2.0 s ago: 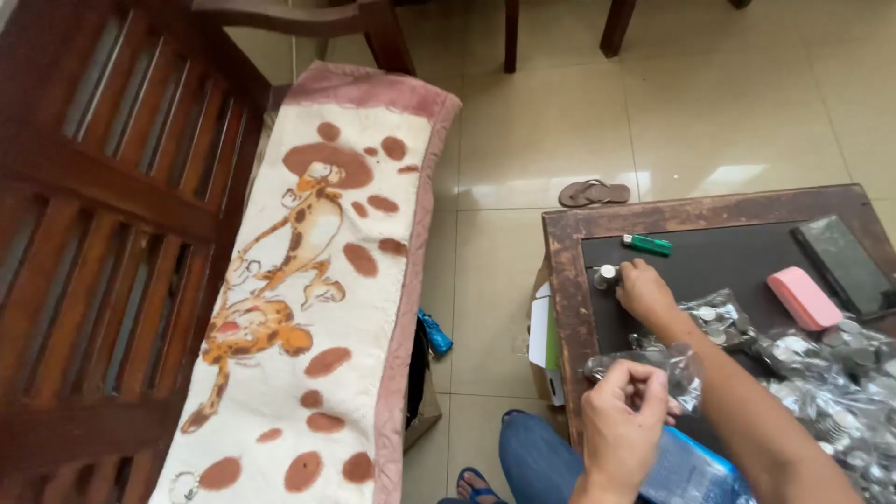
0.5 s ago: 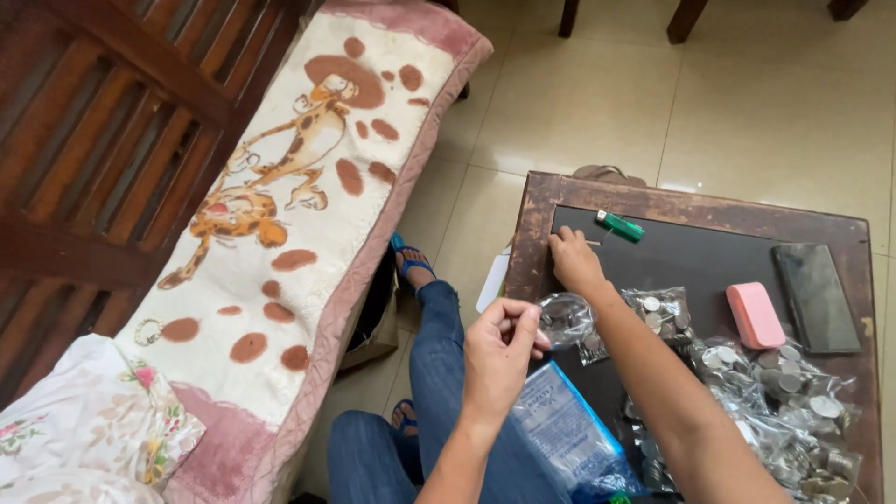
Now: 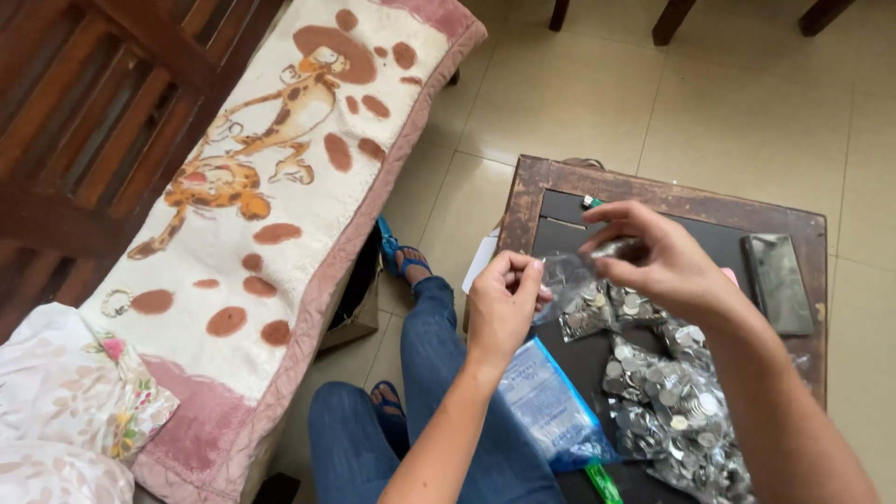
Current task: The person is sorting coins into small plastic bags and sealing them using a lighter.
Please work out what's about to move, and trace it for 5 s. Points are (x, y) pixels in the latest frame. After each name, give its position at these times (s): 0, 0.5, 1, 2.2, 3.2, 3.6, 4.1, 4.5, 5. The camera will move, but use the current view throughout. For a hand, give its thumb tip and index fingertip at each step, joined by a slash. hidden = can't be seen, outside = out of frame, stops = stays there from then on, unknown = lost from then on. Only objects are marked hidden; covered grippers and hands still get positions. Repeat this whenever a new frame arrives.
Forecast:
clear plastic coin bag: (561, 283) (541, 300) (530, 330) (527, 335) (540, 337) (548, 328) (544, 301) (537, 290) (536, 278)
left hand: (537, 264)/(543, 273) (525, 265)/(532, 276) (541, 374)/(521, 265) (525, 324)/(526, 317) (522, 335)/(501, 330) (533, 368)/(525, 262) (525, 303)/(526, 302) (517, 291)/(522, 290) (501, 287)/(501, 278)
right hand: (600, 268)/(585, 216) (562, 316)/(543, 262) (582, 315)/(569, 315) (533, 322)/(536, 323) (591, 324)/(589, 321) (603, 313)/(609, 315) (593, 236)/(589, 219) (551, 287)/(552, 275) (558, 289)/(554, 290)

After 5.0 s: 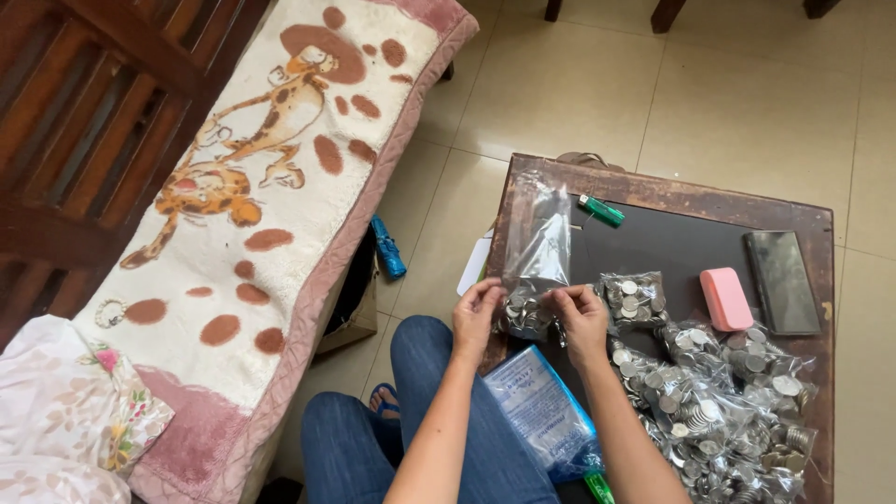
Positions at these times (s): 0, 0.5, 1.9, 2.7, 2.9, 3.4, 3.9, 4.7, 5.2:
clear plastic coin bag: (533, 277) (528, 295) (518, 289) (517, 289) (517, 289) (514, 281) (518, 291) (510, 282) (514, 280)
left hand: (499, 286)/(499, 278) (504, 297)/(506, 299) (492, 297)/(493, 293) (506, 314)/(507, 306) (505, 314)/(507, 307) (505, 315)/(505, 307) (508, 316)/(508, 310) (517, 327)/(514, 303) (509, 320)/(501, 320)
right hand: (556, 288)/(552, 290) (550, 302)/(548, 303) (543, 306)/(541, 297) (542, 311)/(540, 299) (545, 314)/(545, 303) (512, 315)/(517, 315) (553, 314)/(552, 315) (524, 313)/(524, 313) (526, 312)/(525, 317)

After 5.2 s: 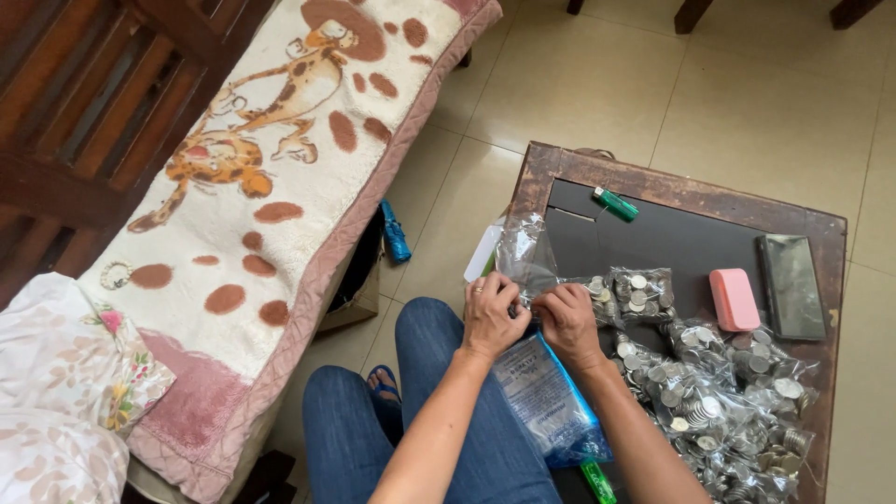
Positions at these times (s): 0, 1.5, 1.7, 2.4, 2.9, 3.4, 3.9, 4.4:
clear plastic coin bag: (526, 269) (442, 419) (468, 362) (520, 317) (525, 330) (512, 337) (505, 333) (522, 337)
left hand: (518, 309)/(511, 308) (421, 224)/(475, 265) (457, 289)/(508, 308) (502, 300)/(529, 297) (519, 317)/(533, 313) (500, 333)/(521, 302) (515, 340)/(520, 301) (522, 332)/(540, 291)
right hand: (536, 301)/(535, 306) (471, 375)/(477, 390) (480, 333)/(499, 346) (551, 298)/(551, 302) (552, 315)/(557, 308) (557, 343)/(562, 342) (543, 311)/(546, 310) (556, 307)/(559, 322)

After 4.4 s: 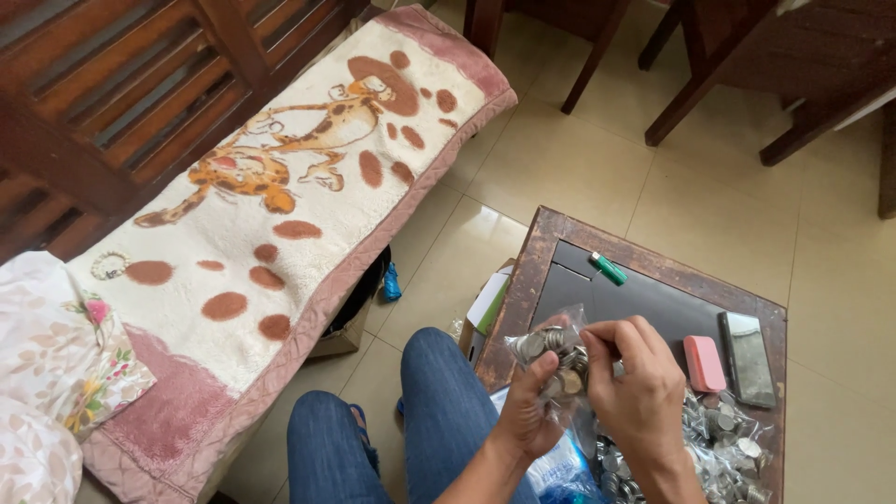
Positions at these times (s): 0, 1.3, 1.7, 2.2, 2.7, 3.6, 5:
clear plastic coin bag: (553, 357) (546, 372) (546, 363) (545, 364) (542, 371) (543, 369) (551, 363)
left hand: (554, 353)/(565, 322) (567, 372)/(562, 359) (564, 369)/(563, 359) (568, 374)/(567, 355) (570, 381)/(567, 361) (570, 377)/(567, 364) (535, 347)/(556, 333)
right hand: (590, 331)/(592, 343) (589, 380)/(587, 363) (581, 375)/(583, 371) (589, 378)/(590, 386) (571, 355)/(565, 348) (579, 345)/(571, 341) (595, 368)/(595, 374)

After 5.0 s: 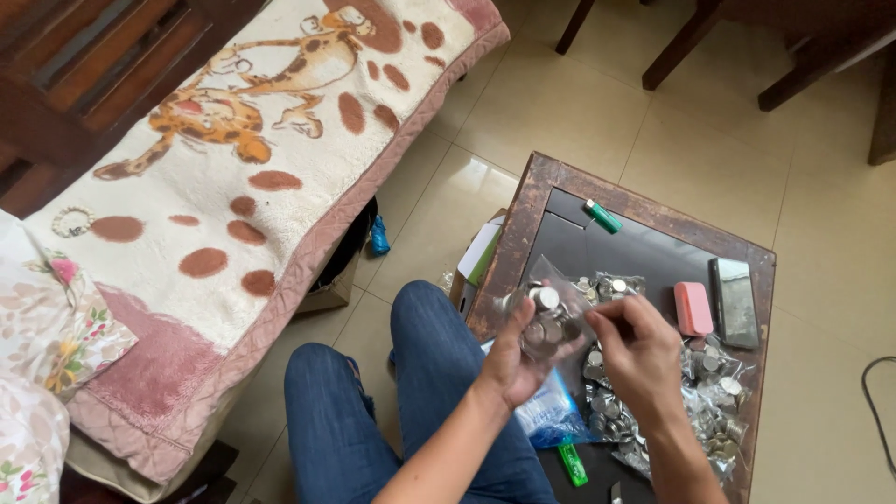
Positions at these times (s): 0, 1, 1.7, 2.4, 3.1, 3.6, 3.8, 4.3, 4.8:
clear plastic coin bag: (546, 315) (532, 349) (531, 360) (527, 349) (530, 349) (528, 348) (528, 348) (533, 350) (530, 355)
left hand: (531, 300)/(551, 285) (524, 352)/(533, 331) (516, 346)/(527, 335) (517, 358)/(540, 317) (520, 359)/(543, 311) (520, 343)/(534, 313) (509, 342)/(527, 310) (516, 347)/(526, 332) (516, 349)/(523, 335)
right hand: (591, 318)/(590, 325) (550, 366)/(547, 368) (536, 387)/(557, 381) (521, 361)/(523, 348) (522, 357)/(523, 346) (524, 359)/(523, 350) (525, 359)/(524, 351) (526, 362)/(525, 350) (545, 377)/(559, 369)

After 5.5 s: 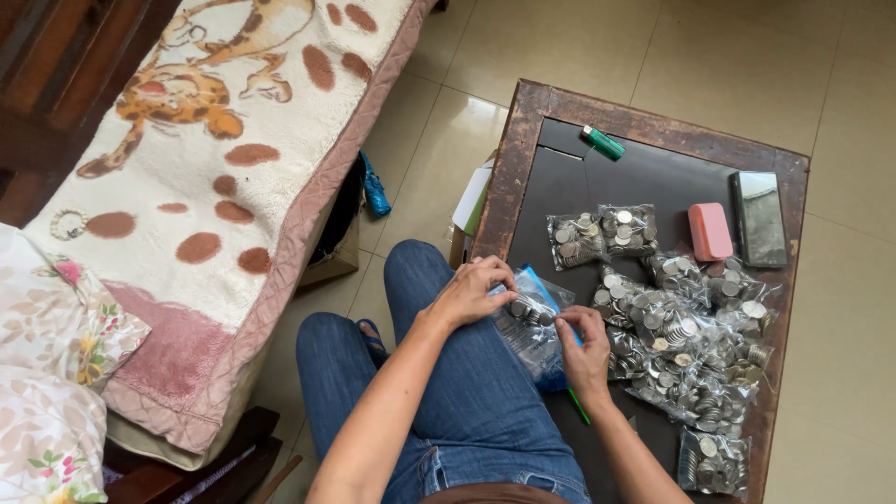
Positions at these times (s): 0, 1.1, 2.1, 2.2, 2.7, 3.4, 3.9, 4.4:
blue utility knife: hidden hidden hidden hidden hidden hidden (636, 446) (613, 418)
left hand: (518, 297)/(515, 293) (530, 276)/(529, 279) (537, 298)/(536, 284) (540, 292)/(542, 282) (541, 291)/(538, 285) (536, 282)/(534, 284) (534, 276)/(526, 284) (536, 274)/(525, 284)
right hand: (557, 321)/(557, 319) (546, 323)/(546, 330) (538, 306)/(537, 306) (538, 308)/(539, 310) (537, 307)/(538, 310) (536, 309)/(537, 308) (619, 448)/(640, 429) (631, 379)/(616, 368)

